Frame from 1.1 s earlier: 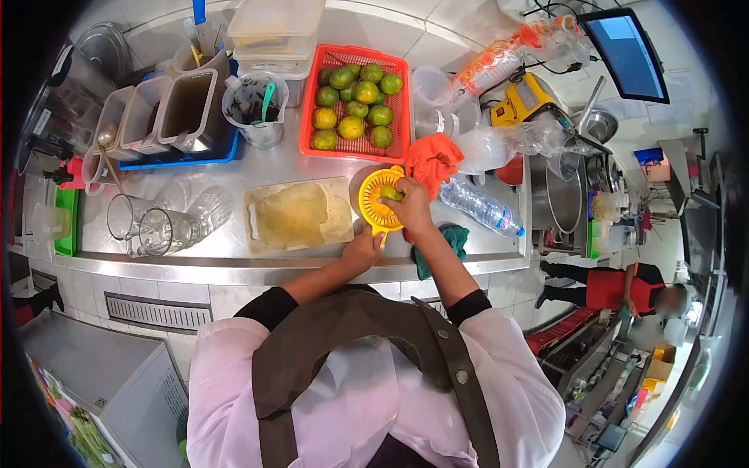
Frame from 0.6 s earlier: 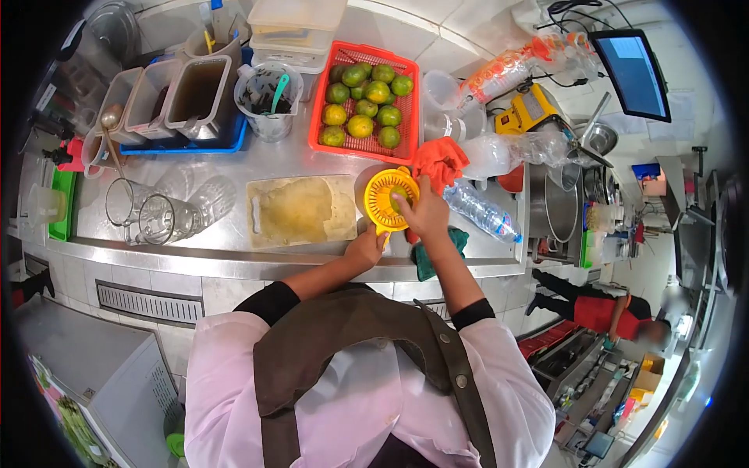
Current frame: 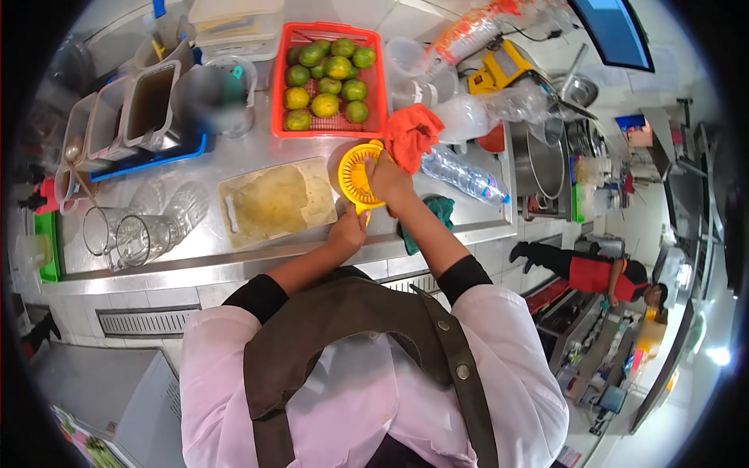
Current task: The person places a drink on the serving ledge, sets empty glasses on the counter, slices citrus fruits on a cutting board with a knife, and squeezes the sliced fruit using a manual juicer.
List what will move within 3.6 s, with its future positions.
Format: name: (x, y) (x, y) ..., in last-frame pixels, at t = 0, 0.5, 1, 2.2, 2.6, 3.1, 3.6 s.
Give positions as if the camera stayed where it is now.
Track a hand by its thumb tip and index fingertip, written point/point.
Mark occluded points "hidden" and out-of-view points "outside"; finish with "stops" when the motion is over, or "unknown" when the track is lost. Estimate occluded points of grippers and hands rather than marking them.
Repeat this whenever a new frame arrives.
left hand: (367, 212)/(356, 209) (367, 216)/(363, 208) (368, 213)/(363, 208) (363, 212)/(356, 209) (365, 213)/(358, 212) (366, 210)/(370, 214) (364, 237)/(371, 219)
right hand: (367, 161)/(383, 158) (351, 163)/(369, 153) (360, 169)/(375, 152) (397, 165)/(397, 163) (556, 250)/(546, 252) (480, 224)/(477, 229) (363, 220)/(384, 206)

